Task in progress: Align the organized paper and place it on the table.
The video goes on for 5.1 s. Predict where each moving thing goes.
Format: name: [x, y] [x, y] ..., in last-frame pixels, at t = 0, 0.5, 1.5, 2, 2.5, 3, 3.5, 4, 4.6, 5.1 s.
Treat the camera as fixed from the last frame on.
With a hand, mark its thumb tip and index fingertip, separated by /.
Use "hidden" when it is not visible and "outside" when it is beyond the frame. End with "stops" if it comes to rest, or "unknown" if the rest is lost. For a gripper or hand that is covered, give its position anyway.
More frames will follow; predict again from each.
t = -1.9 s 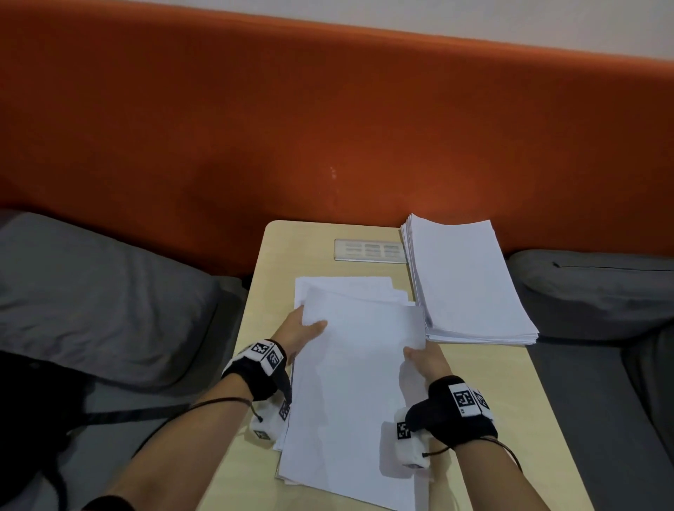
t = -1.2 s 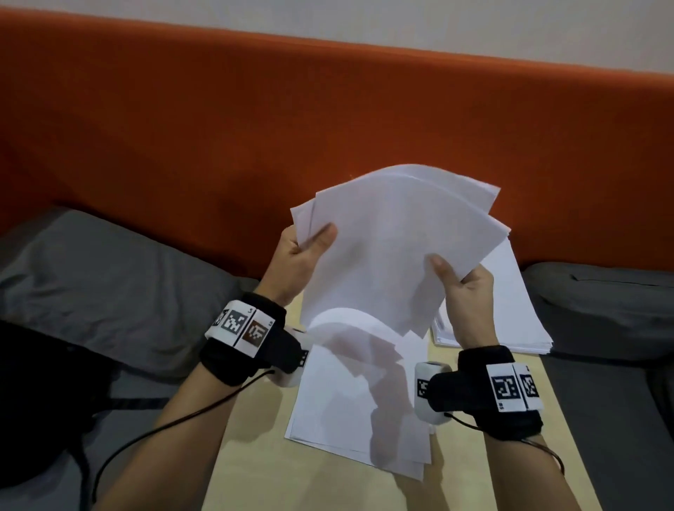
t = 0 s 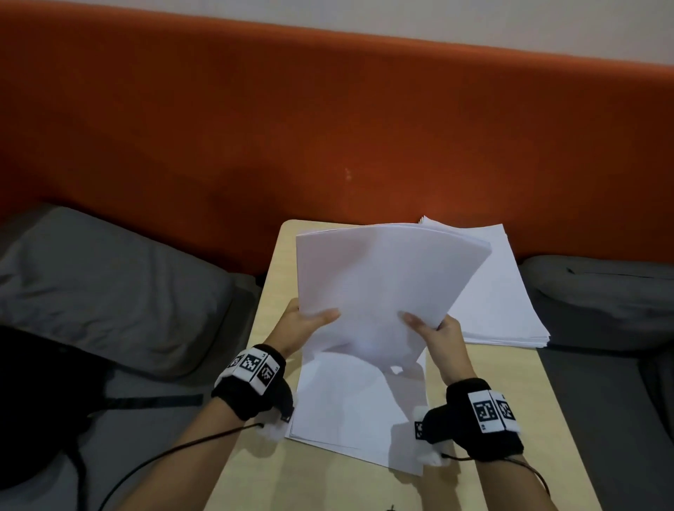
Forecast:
sheaf of loose white paper: [377, 293] [381, 351] [373, 359] [373, 358] [373, 358] [374, 357] [375, 354] [380, 337] [379, 282] [391, 348]
left hand: [343, 308]/[325, 290] [310, 317]/[308, 309] [324, 303]/[321, 277] [326, 296]/[322, 279] [328, 302]/[324, 282] [329, 303]/[323, 278] [337, 296]/[326, 274] [350, 302]/[355, 292] [354, 249]/[363, 225] [314, 291]/[320, 282]
right hand: [403, 314]/[406, 308] [422, 351]/[424, 352] [420, 353]/[421, 352] [419, 354]/[417, 355] [420, 354]/[420, 356] [420, 354]/[422, 353] [421, 353]/[421, 352] [409, 339]/[417, 333] [416, 283]/[419, 271] [435, 332]/[435, 336]

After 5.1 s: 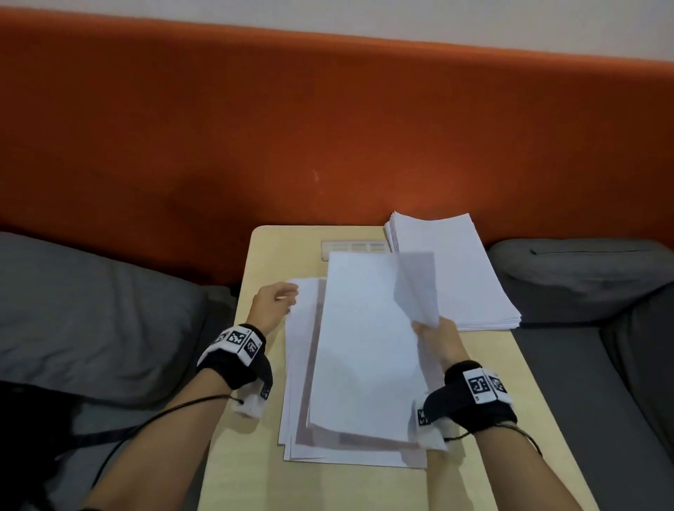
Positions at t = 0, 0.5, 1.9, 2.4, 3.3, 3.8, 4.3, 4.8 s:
sheaf of loose white paper: [374, 346] [359, 373] [364, 277] [363, 286] [359, 373] [361, 373] [361, 371] [355, 364]
left hand: [292, 297]/[297, 287] [301, 305]/[295, 288] [315, 246]/[318, 222] [310, 218]/[313, 201] [303, 311]/[299, 297] [306, 314]/[297, 297] [310, 314]/[312, 318] [337, 335]/[333, 320]
right hand: [415, 326]/[416, 329] [399, 346]/[408, 346] [404, 283]/[406, 273] [409, 268]/[412, 263] [404, 344]/[404, 348] [403, 344]/[403, 346] [404, 344]/[404, 348] [392, 339]/[392, 340]

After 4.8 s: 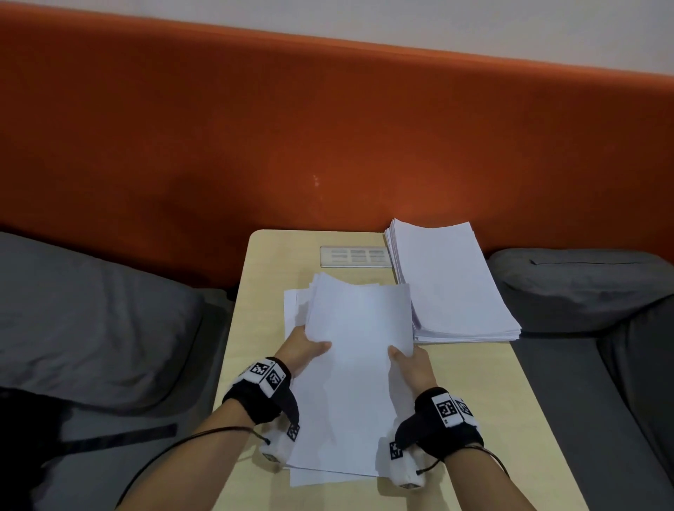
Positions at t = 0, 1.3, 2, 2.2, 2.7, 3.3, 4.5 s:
sheaf of loose white paper: [353, 374] [370, 289] [354, 384] [355, 384] [357, 383] [360, 381] [373, 327]
left hand: [335, 345]/[331, 329] [323, 298]/[329, 290] [299, 322]/[287, 310] [294, 322]/[295, 323] [295, 313]/[296, 315] [315, 312]/[324, 316] [337, 299]/[336, 271]
right hand: [390, 349]/[391, 350] [410, 290]/[406, 289] [403, 354]/[402, 355] [403, 354]/[401, 356] [403, 355]/[404, 358] [403, 355]/[400, 358] [418, 316]/[424, 307]

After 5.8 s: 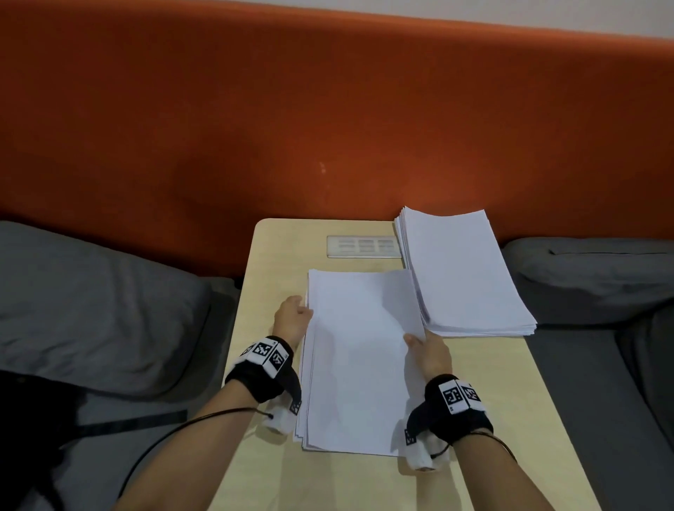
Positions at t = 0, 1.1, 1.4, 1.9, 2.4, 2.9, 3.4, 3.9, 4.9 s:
sheaf of loose white paper: [361, 360] [368, 259] [365, 283] [358, 357] [356, 355] [355, 292] [364, 284] [359, 289] [365, 280]
left hand: [307, 312]/[300, 303] [295, 223]/[283, 193] [307, 251]/[316, 242] [310, 319]/[298, 306] [309, 324]/[296, 313] [306, 280]/[301, 261] [303, 241]/[298, 226] [297, 234]/[308, 233] [314, 333]/[323, 323]
right hand: [408, 335]/[409, 335] [419, 260]/[427, 248] [405, 274]/[410, 277] [401, 333]/[416, 329] [390, 338]/[401, 337] [398, 293]/[395, 280] [420, 251]/[421, 249] [405, 257]/[408, 257] [387, 339]/[392, 324]

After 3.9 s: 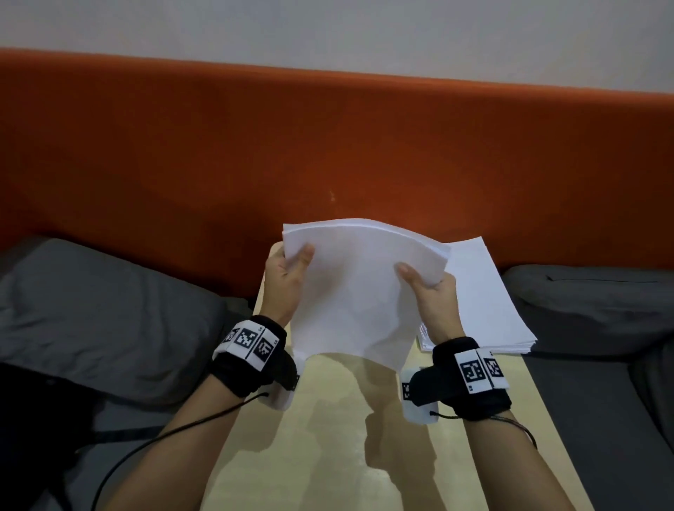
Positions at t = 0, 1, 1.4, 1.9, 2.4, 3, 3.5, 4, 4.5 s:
sheaf of loose white paper: [358, 291] [368, 293] [395, 250] [435, 249] [478, 252] [455, 295] hidden hidden hidden
thick stack of white paper: [480, 297] [480, 297] [480, 297] [480, 297] [480, 297] [480, 297] [464, 291] [471, 285] [472, 273]
left hand: [308, 243]/[316, 242] [320, 339]/[328, 330] [330, 320]/[337, 307] [383, 272]/[382, 252] [436, 264]/[428, 247] [428, 305]/[408, 299] [423, 311]/[404, 299] [431, 298]/[408, 303] [426, 270]/[405, 253]
right hand: [397, 264]/[400, 263] [387, 348]/[393, 336] [417, 319]/[417, 312] [483, 299]/[483, 290] [534, 280]/[536, 267] [493, 314]/[496, 315] [486, 308]/[492, 310] [491, 306]/[490, 290] [490, 316]/[495, 288]

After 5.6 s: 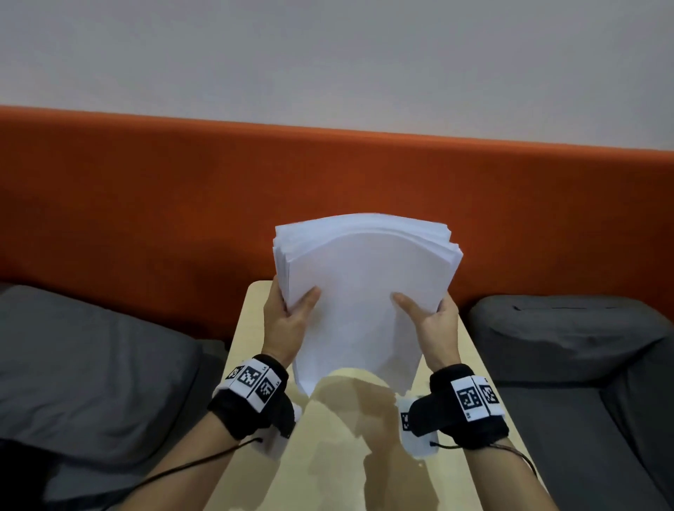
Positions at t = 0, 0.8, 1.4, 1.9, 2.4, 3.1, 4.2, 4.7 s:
thick stack of white paper: [361, 300] [328, 315] [328, 289] [327, 303] [332, 287] [313, 283] [353, 335] [334, 344]
left hand: [318, 289]/[305, 274] [319, 274]/[311, 265] [318, 275]/[298, 253] [319, 270]/[292, 244] [307, 252]/[296, 242] [306, 265]/[296, 252] [306, 296]/[301, 286] [303, 342]/[300, 322]
right hand: [396, 293]/[410, 281] [384, 299]/[395, 285] [381, 298]/[388, 283] [385, 291]/[389, 273] [388, 279]/[395, 269] [356, 275]/[375, 247] [444, 300]/[453, 282] [409, 353]/[422, 332]

